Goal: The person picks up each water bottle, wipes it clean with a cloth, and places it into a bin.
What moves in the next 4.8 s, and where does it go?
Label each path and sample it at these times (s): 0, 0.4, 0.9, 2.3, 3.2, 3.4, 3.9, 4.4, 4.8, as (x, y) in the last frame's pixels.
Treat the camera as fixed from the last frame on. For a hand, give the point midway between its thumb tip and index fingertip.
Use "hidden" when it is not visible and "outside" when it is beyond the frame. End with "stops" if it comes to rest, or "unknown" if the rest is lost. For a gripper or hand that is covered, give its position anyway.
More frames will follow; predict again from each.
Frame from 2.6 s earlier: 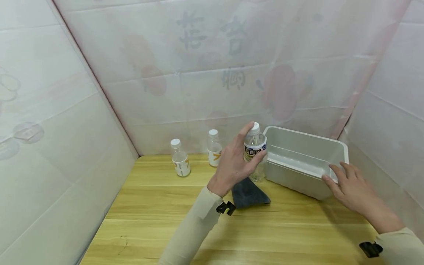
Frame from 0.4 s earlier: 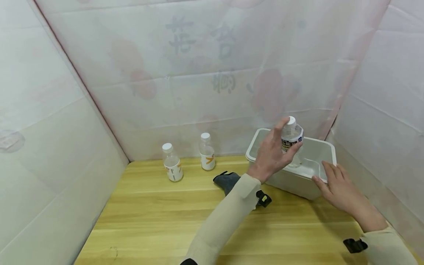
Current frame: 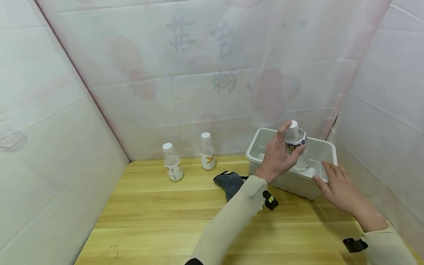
clear water bottle with dark-lettered label: hidden (302, 150) (304, 152) (309, 158) (315, 158) stops

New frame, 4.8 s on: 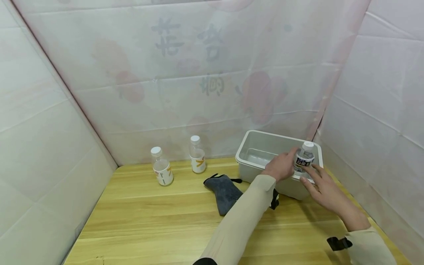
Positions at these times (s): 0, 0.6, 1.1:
left hand: (304, 157) (297, 157) (288, 149)

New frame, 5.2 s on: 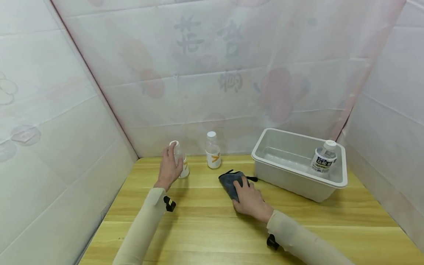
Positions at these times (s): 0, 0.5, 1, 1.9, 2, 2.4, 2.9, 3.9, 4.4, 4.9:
dark gray cloth: (234, 185) (235, 181) (237, 177) (235, 167) (234, 166) (231, 162) (229, 159) (225, 159) (224, 158) (226, 162)
clear bottle with white and orange label: (182, 161) (183, 161) (186, 164) (204, 175) (206, 176) (213, 179) (218, 180) stops
left hand: (184, 150) (185, 151) (190, 154) (210, 166) (213, 167) (220, 170) (225, 169) stops
right hand: (239, 192) (245, 187) (249, 181) (248, 170) (247, 168) (245, 165) (241, 162) (233, 162) (230, 159) (228, 162)

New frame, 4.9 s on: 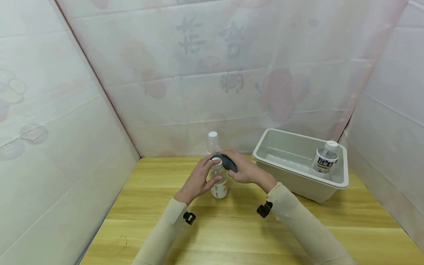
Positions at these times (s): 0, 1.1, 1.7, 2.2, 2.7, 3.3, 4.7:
dark gray cloth: (227, 162) (227, 169) (228, 169) (228, 168) (228, 171) (227, 174) (227, 177)

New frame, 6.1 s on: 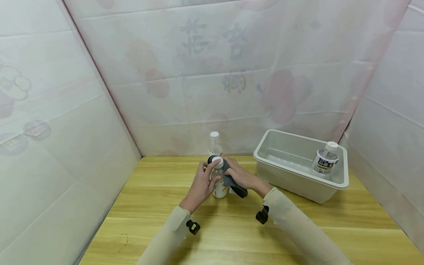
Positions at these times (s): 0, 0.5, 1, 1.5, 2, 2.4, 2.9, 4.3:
dark gray cloth: (229, 178) (229, 179) (229, 180) (229, 182) (230, 187) (231, 189) (233, 193) (236, 179)
right hand: (228, 164) (229, 164) (230, 165) (230, 166) (231, 171) (231, 172) (232, 174) (238, 164)

